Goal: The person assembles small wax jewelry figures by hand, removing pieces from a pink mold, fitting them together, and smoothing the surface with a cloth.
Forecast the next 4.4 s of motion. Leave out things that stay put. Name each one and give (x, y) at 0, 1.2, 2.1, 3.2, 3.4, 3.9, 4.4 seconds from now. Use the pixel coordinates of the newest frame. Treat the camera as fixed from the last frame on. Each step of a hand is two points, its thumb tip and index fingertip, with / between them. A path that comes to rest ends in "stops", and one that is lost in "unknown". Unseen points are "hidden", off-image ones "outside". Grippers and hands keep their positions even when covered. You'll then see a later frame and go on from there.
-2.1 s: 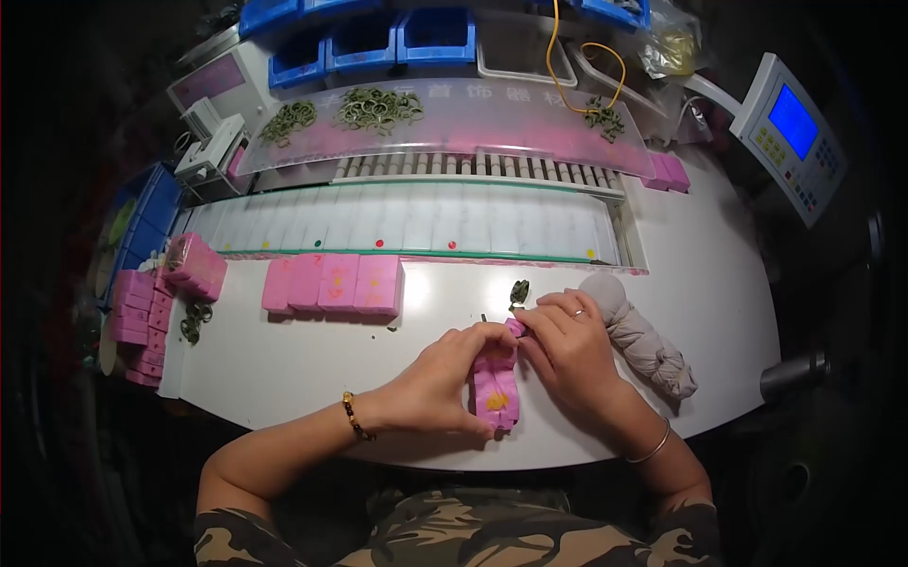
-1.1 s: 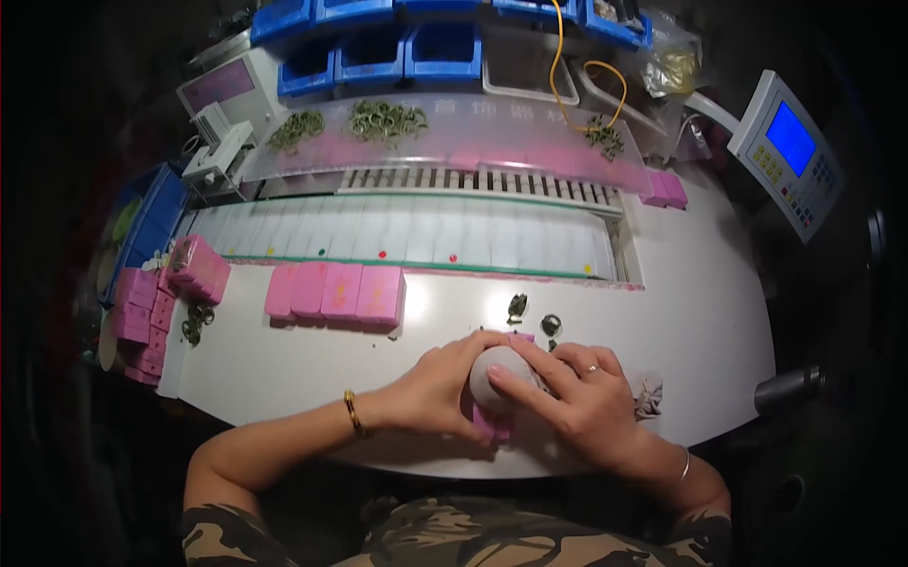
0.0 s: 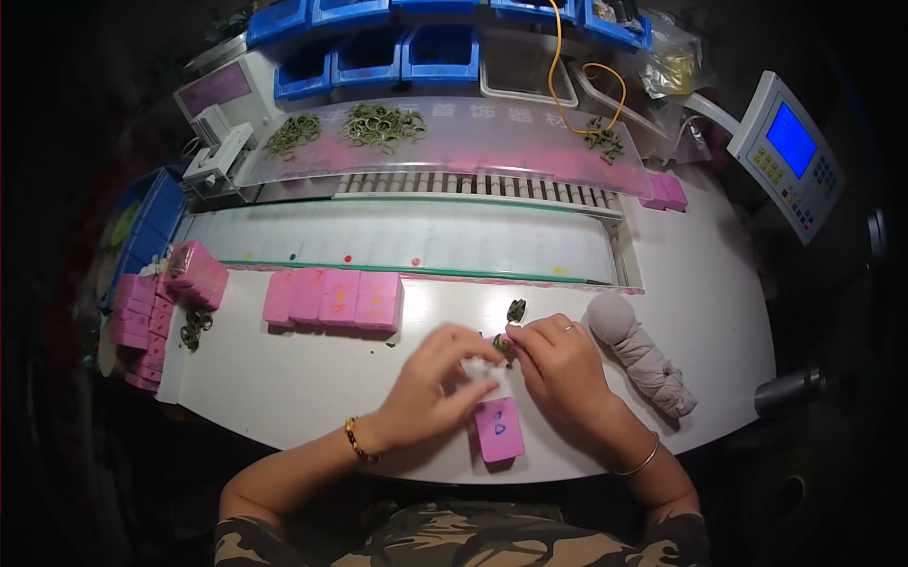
pink and orange core piece: (508, 342) (537, 300) (533, 352) (554, 332) (584, 295) (632, 226) (554, 340)
small pink core piece: hidden (482, 314) hidden (467, 333) (466, 326) (464, 311) (509, 329)
green wax ring: (502, 343) (534, 295) (502, 322) (514, 332) hidden hidden hidden
left hand: (489, 390)/(496, 359) (467, 276)/(485, 274) (510, 335)/(507, 317) (509, 332)/(511, 314) (499, 319)/(500, 299) (476, 319)/(481, 290) (501, 327)/(513, 313)
right hand: (525, 352)/(514, 334) (559, 293)/(553, 297) (521, 319)/(512, 328) (518, 350)/(524, 353) (645, 135)/(648, 143) (634, 233)/(629, 214) (555, 351)/(555, 326)

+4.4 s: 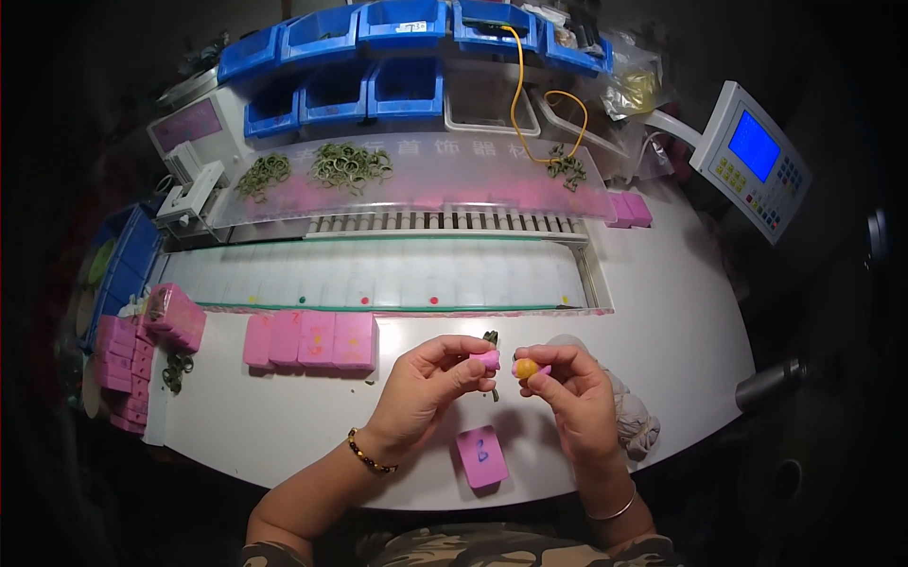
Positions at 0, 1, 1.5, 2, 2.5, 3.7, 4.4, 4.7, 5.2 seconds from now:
pink mold block: hidden hidden hidden hidden hidden hidden (254, 237) (297, 245) (302, 241)
pink and orange core piece: (529, 370) (518, 375) (609, 337) (587, 365) (580, 355) (590, 369) stops
small pink core piece: (485, 363) (497, 384) hidden hidden hidden hidden hidden hidden hidden
left hand: (477, 360)/(488, 346) (500, 398)/(505, 368) (500, 396)/(515, 361) (469, 400)/(478, 375) (437, 390)/(445, 369) (259, 213)/(254, 206) (256, 241)/(242, 232) (290, 266)/(275, 229) (297, 257)/(287, 229)
right hand: (532, 379)/(530, 355) (511, 398)/(526, 360) (574, 362)/(596, 316) (582, 384)/(582, 355) (576, 377)/(572, 347) (578, 392)/(601, 371) stops

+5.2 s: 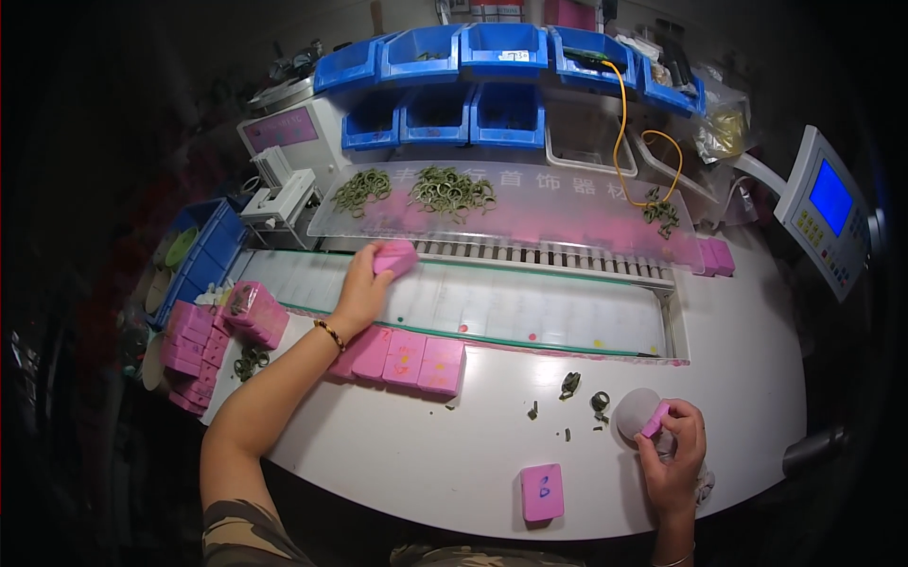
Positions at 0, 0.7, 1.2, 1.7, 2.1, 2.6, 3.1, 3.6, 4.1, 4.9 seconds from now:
pink mold with blue mark: (542, 492) (542, 492) (542, 492) (540, 488) (545, 467) (542, 481) (548, 483) (555, 496) (550, 476) (546, 476)
pink and orange core piece: (655, 420) (656, 422) (640, 409) (621, 446) (578, 467) (569, 465) (571, 466) (609, 455) (572, 496) (569, 505)
left hand: (388, 273)/(380, 245) (351, 233)/(348, 223) (438, 363)/(451, 317) (535, 517)/(545, 483) (548, 494)/(539, 462) (563, 477)/(560, 458) (573, 479)/(563, 460) (555, 514)/(555, 478) (542, 501)/(535, 467) (543, 505)/(535, 474)
right hand: (641, 440)/(665, 423) (641, 441)/(665, 422) (629, 427)/(649, 411) (604, 462)/(639, 426) (568, 483)/(591, 442) (560, 483)/(578, 442) (560, 483)/(583, 440) (587, 474)/(621, 432) (550, 513)/(587, 472) (552, 517)/(587, 486)

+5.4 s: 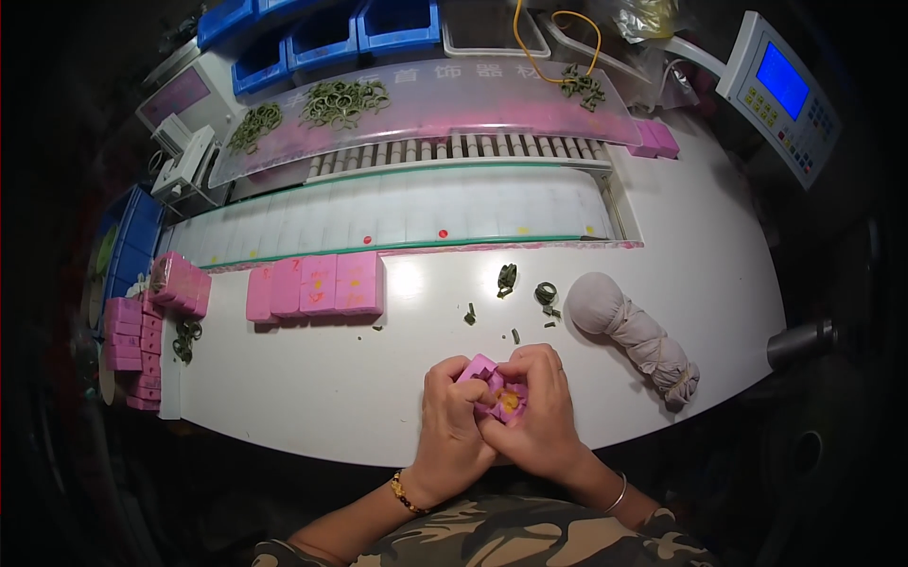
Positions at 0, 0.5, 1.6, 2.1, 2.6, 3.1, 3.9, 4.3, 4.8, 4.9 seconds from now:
pink mold with blue mark: (494, 391) (509, 394) (508, 368) (348, 221) (299, 195) (211, 219) stops
pink mold with yellow cavity: (359, 282) (359, 282) (359, 282) (359, 282) (359, 282) (422, 310) (510, 374) (501, 365) (505, 382) (504, 384)
pink and yellow core piece: hidden hidden hidden hidden hidden hidden hidden (511, 369) (515, 393) (514, 399)
pink core piece with yellow tip: hidden hidden hidden hidden hidden hidden hidden (496, 370) (498, 396) (497, 401)
green wax ring: hidden hidden hidden hidden hidden hidden hidden (508, 371) (506, 397) (506, 402)
left hand: (511, 424)/(488, 388) (515, 436)/(518, 406) (496, 392)/(473, 348) (366, 243)/(344, 219) (333, 222)/(309, 196) (434, 352)/(415, 291) (482, 385)/(487, 351) (479, 346)/(499, 340) (504, 425)/(519, 351) (506, 428)/(521, 354)
right hand: (486, 412)/(509, 369) (496, 422)/(525, 375) (513, 388)/(529, 355) (519, 383)/(531, 330) (529, 384)/(534, 349) (516, 393)/(524, 357) (525, 395)/(512, 374) (520, 401)/(512, 389) (523, 441)/(522, 418) (524, 426)/(524, 397)

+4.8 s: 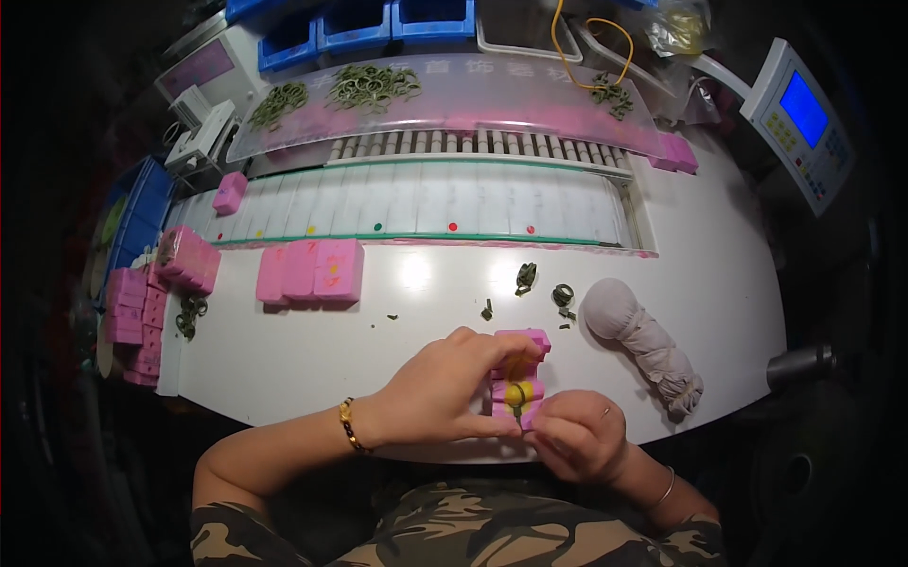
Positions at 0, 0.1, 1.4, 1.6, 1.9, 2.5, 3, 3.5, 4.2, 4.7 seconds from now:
grey cloth powder pouch: (643, 342) (643, 342) (628, 333) (654, 324) (575, 377) (608, 371) (664, 319) stops
pink mold with yellow cavity: (518, 380) (517, 382) (516, 378) (514, 381) (506, 401) (519, 391) (527, 406) stops
pink and yellow core piece: (526, 391) (525, 397) (551, 312) (551, 312) (551, 312) (551, 312) (537, 312) (530, 274) (520, 286) (550, 289)
pink core piece with yellow tip: (509, 394) (508, 399) (528, 311) (528, 311) (528, 311) (528, 311) (522, 311) (507, 275) (481, 310) hidden
green wax ring: (518, 395) (517, 400) (543, 312) (543, 312) (543, 312) (543, 312) (535, 321) (529, 269) (519, 281) (511, 280)
left hand: (511, 423)/(532, 351) (513, 427)/(534, 353) (518, 434)/(530, 332) (512, 436)/(526, 333) (516, 430)/(526, 327) (519, 432)/(526, 390) (519, 394)/(528, 366) (514, 280)/(513, 268) (526, 296)/(530, 270) (511, 298)/(517, 268)
right hand: (529, 440)/(531, 417) (531, 425)/(535, 397) (623, 347)/(618, 288) (634, 339)/(628, 297) (548, 397)/(520, 372) (594, 381)/(577, 346) (549, 324)/(543, 303) (548, 272)/(529, 270) (537, 282)/(532, 288) (557, 268)/(538, 275)

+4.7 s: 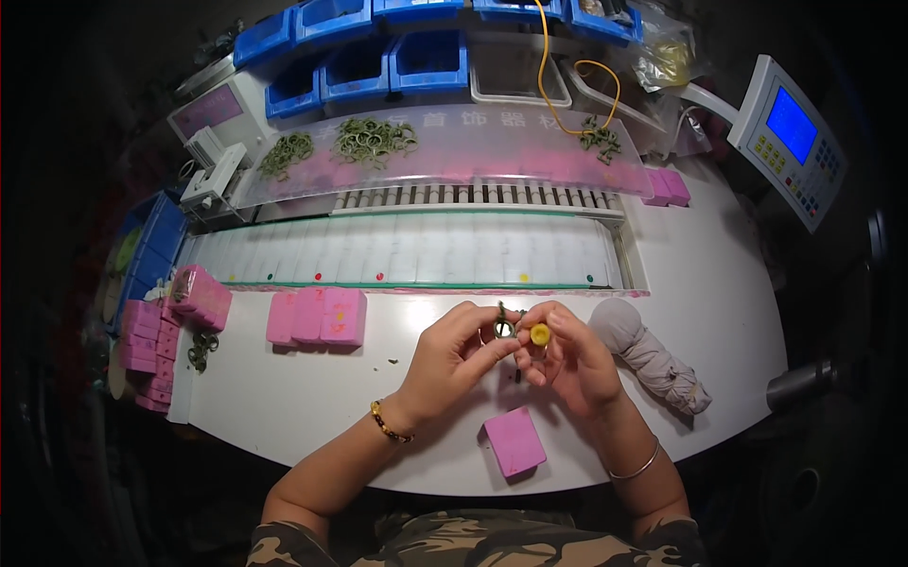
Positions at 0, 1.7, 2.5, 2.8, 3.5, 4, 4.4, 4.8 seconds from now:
pink and yellow core piece: (539, 335) (580, 359) (577, 364) (555, 373) (549, 387) (543, 400) (553, 395) (543, 393)
pink core piece with yellow tip: hidden hidden (499, 307) (505, 365) (526, 389) (528, 399) (534, 395) (531, 404)
green wax ring: (504, 327) (486, 314) hidden hidden hidden hidden hidden hidden
left hand: (505, 342)/(510, 315) (493, 319)/(487, 326) (509, 313)/(522, 291) (501, 365)/(506, 347) (511, 392)/(518, 377) (517, 395)/(522, 387) (535, 406)/(544, 375) (537, 411)/(536, 384)
right hand: (547, 315)/(531, 321) (575, 366)/(571, 337) (584, 372)/(566, 340) (555, 390)/(555, 351) (551, 403)/(562, 382) (546, 416)/(556, 396) (552, 415)/(565, 385) (537, 412)/(550, 364)

